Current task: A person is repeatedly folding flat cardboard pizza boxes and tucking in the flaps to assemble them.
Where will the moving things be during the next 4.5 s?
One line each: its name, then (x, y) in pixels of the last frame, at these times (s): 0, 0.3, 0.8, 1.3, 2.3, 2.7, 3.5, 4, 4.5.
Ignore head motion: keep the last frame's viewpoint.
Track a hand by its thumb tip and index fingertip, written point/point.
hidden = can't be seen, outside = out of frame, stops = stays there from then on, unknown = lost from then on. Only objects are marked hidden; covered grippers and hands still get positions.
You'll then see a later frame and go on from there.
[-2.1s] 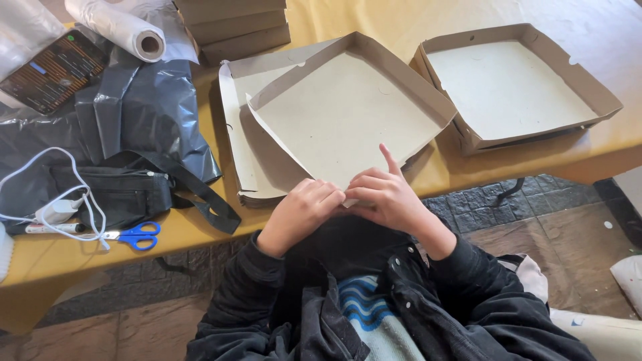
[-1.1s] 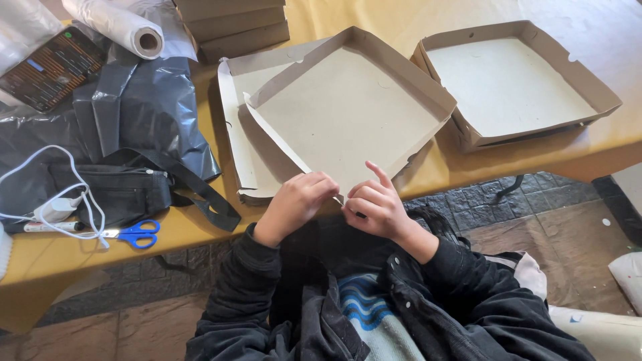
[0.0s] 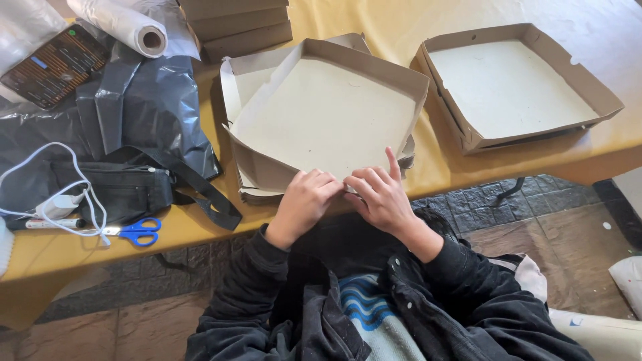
brown cardboard pizza box tray: (327, 113) (325, 114) (333, 119) (330, 118) (350, 123) (349, 123) (349, 121) (334, 117) (342, 112)
left hand: (338, 194)/(338, 192) (341, 192)/(340, 188) (274, 179)/(279, 176) (282, 194)/(278, 197) (328, 215)/(325, 201) (336, 220)/(330, 209) (339, 221)/(337, 202) (320, 206)/(311, 192) (317, 203)/(308, 192)
right hand: (343, 193)/(345, 181) (345, 194)/(350, 184) (378, 192)/(379, 185) (408, 161)/(403, 158) (335, 221)/(336, 216) (338, 225)/(336, 222) (339, 211)/(334, 206) (385, 180)/(384, 143) (440, 151)/(434, 147)

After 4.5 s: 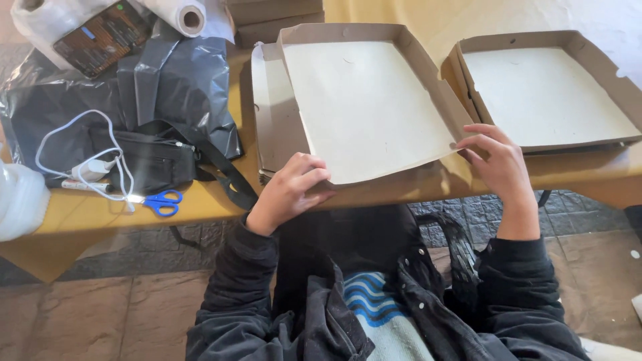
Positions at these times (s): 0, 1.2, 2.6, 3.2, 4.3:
brown cardboard pizza box tray: (369, 103) (559, 73) (547, 80) stops
left hand: (335, 191)/(327, 179) (518, 140)/(517, 127) (511, 142)/(502, 133) (485, 115)/(482, 105) (422, 156)/(418, 143)
right hand: (465, 152)/(459, 148) outside outside (458, 142)/(469, 113) (353, 217)/(340, 200)

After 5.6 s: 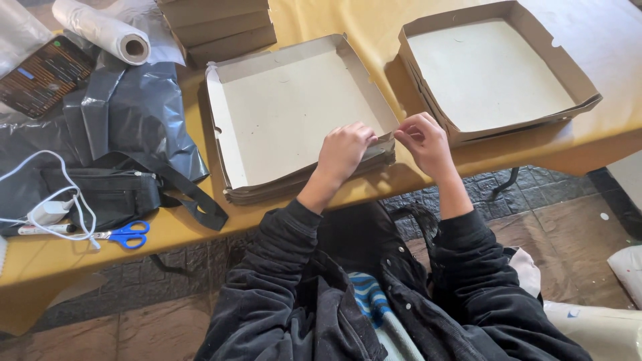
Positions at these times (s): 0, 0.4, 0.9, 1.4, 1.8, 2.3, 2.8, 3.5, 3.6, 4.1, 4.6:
brown cardboard pizza box tray: (296, 112) (295, 114) (296, 113) (296, 110) (296, 111) (292, 117) (299, 124) (301, 119) (301, 119) (303, 118) (311, 122)
left hand: (375, 138)/(372, 138) (374, 140)/(372, 142) (375, 144)/(374, 142) (292, 181)/(295, 173) (256, 184)/(258, 181) (311, 205)/(310, 195) (309, 211)/(313, 204) (321, 201)/(322, 188) (320, 205)/(321, 188) (308, 195)/(311, 191) (288, 184)/(286, 180)
right hand: (394, 132)/(398, 128) (384, 132)/(395, 123) (383, 131)/(391, 124) (388, 133)/(393, 125) (389, 133)/(387, 127) (395, 134)/(398, 118) (388, 140)/(386, 124) (330, 216)/(322, 200) (329, 214)/(321, 200) (325, 204)/(315, 192) (339, 202)/(338, 197)

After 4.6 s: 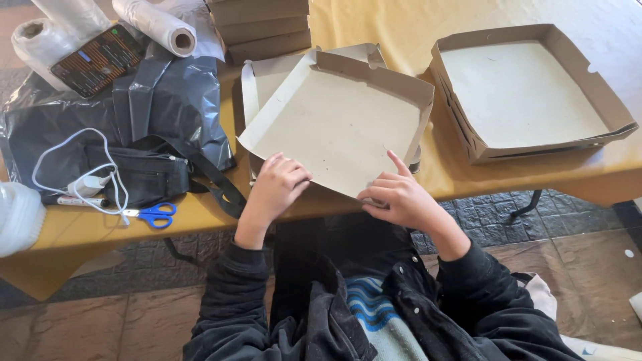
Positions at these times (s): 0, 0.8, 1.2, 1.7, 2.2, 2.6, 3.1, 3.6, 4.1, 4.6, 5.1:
brown cardboard pizza box tray: (338, 125) (342, 124) (346, 128) (346, 123) (346, 125) (346, 123) (346, 123) (332, 130) (339, 125) (354, 124) (358, 123)
left hand: (311, 183)/(309, 179) (310, 203)/(315, 204) (331, 214)/(338, 206) (330, 215)/(341, 191) (329, 216)/(337, 201) (331, 213)/(340, 196) (324, 203)/(327, 198) (287, 183)/(296, 183) (272, 187)/(282, 192) (319, 209)/(326, 209) (327, 207)/(337, 184)
right hand: (361, 205)/(360, 199) (422, 162)/(425, 152) (393, 170)/(377, 171) (340, 212)/(335, 210) (335, 211)/(331, 208) (333, 204)/(333, 201) (332, 211)/(336, 197) (354, 209)/(356, 204) (405, 183)/(400, 177) (363, 196)/(360, 184) (335, 212)/(331, 206)

